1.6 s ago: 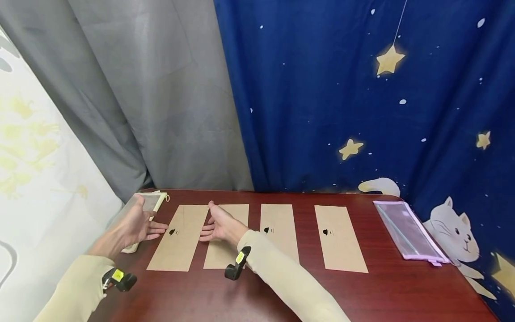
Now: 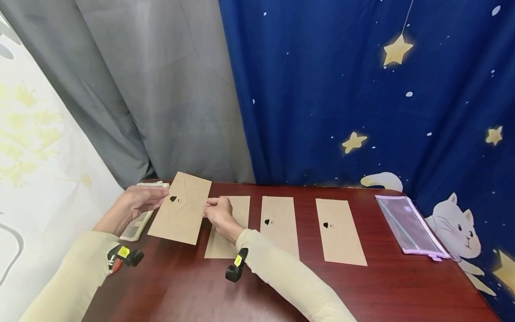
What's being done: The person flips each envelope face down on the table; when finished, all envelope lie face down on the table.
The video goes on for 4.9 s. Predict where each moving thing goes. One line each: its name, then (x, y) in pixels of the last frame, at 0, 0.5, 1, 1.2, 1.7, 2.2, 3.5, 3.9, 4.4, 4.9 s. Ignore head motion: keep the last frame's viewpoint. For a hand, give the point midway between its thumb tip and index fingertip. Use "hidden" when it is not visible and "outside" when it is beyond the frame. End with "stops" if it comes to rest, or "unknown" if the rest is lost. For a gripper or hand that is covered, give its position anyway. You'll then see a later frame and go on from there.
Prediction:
brown paper envelope: (181, 208) (174, 211) (183, 205) (183, 205) (177, 198) (177, 194) (179, 219) (180, 224) (183, 226) (183, 226)
left hand: (163, 193) (156, 193) (168, 187) (172, 186) (165, 201) (162, 202) (157, 214) (158, 218) (158, 222) (185, 208)
right hand: (199, 206) (186, 201) (162, 205) (169, 205) (177, 196) (180, 192) (193, 224) (193, 229) (190, 227) (210, 212)

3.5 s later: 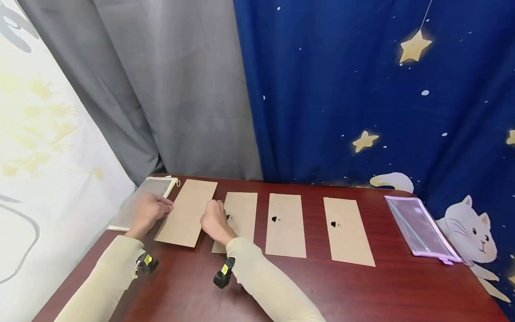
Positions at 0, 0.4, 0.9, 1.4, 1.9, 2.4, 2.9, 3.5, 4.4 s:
brown paper envelope: (237, 223) (237, 223) (237, 223) (237, 223) (237, 223) (237, 223) (236, 220) (233, 208) (232, 208)
left hand: (166, 207) (167, 211) (168, 215) (193, 202) (211, 208) (212, 207) (211, 209) (210, 201) (213, 193)
right hand: (201, 218) (201, 223) (198, 221) (218, 207) (252, 208) (253, 207) (249, 209) (248, 202) (243, 209)

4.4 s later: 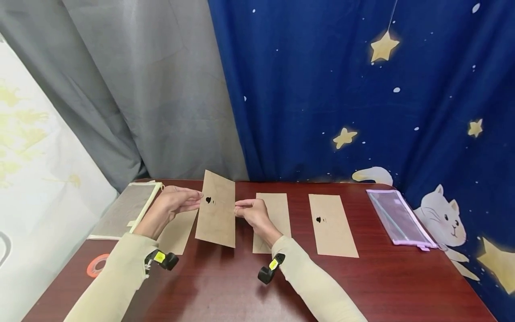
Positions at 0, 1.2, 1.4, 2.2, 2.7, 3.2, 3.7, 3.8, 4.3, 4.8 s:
brown paper envelope: (217, 209) (218, 194) (222, 195) (223, 198) (222, 199) (220, 214) (221, 221) stops
left hand: (198, 196) (205, 186) (209, 184) (212, 209) (200, 204) (197, 210) (199, 217) (200, 218) (199, 219) (205, 214)
right hand: (229, 209) (208, 202) (212, 200) (223, 192) (232, 190) (233, 214) (237, 224) stops

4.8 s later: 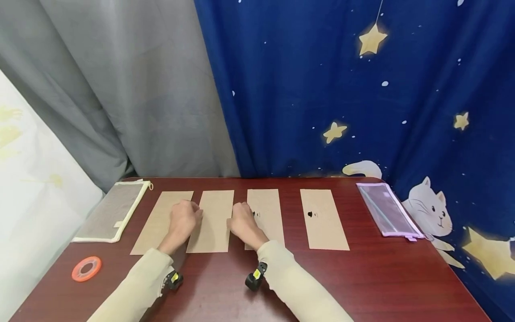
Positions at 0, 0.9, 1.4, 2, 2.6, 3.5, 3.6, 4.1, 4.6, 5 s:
brown paper envelope: (264, 219) (264, 219) (264, 219) (265, 219) (264, 212) (262, 207) (262, 205) (261, 204) (259, 198) (252, 196)
left hand: (195, 212) (236, 205) (235, 204) (238, 203) (240, 205) (239, 197) (240, 195) (240, 193) (243, 191) (244, 189)
right hand: (228, 222) (282, 209) (282, 203) (279, 205) (278, 207) (276, 203) (276, 204) (271, 199) (247, 209) (256, 205)

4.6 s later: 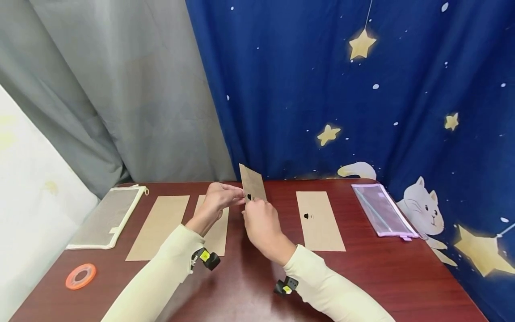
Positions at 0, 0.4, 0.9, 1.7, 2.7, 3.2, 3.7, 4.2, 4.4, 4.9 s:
brown paper envelope: (255, 201) (248, 199) (247, 199) (254, 191) (259, 221) stops
left hand: (239, 194) (240, 193) (237, 209) (229, 192) (237, 220) (234, 221) (266, 209) (294, 213) stops
right hand: (242, 212) (251, 208) (252, 201) (267, 187) (270, 223) (269, 225) (304, 209) (336, 214) (337, 215) (332, 216)

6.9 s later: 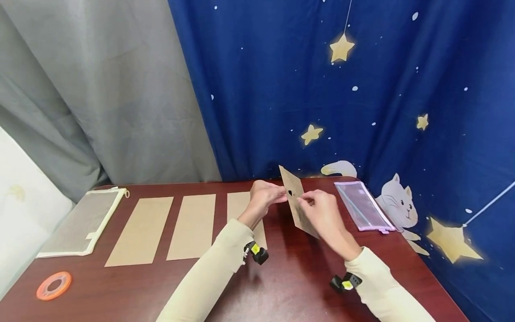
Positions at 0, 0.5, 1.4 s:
brown paper envelope: (299, 202) (291, 196) (300, 191)
left hand: (281, 191) (283, 190) (284, 203)
right hand: (294, 199) (291, 205) (312, 194)

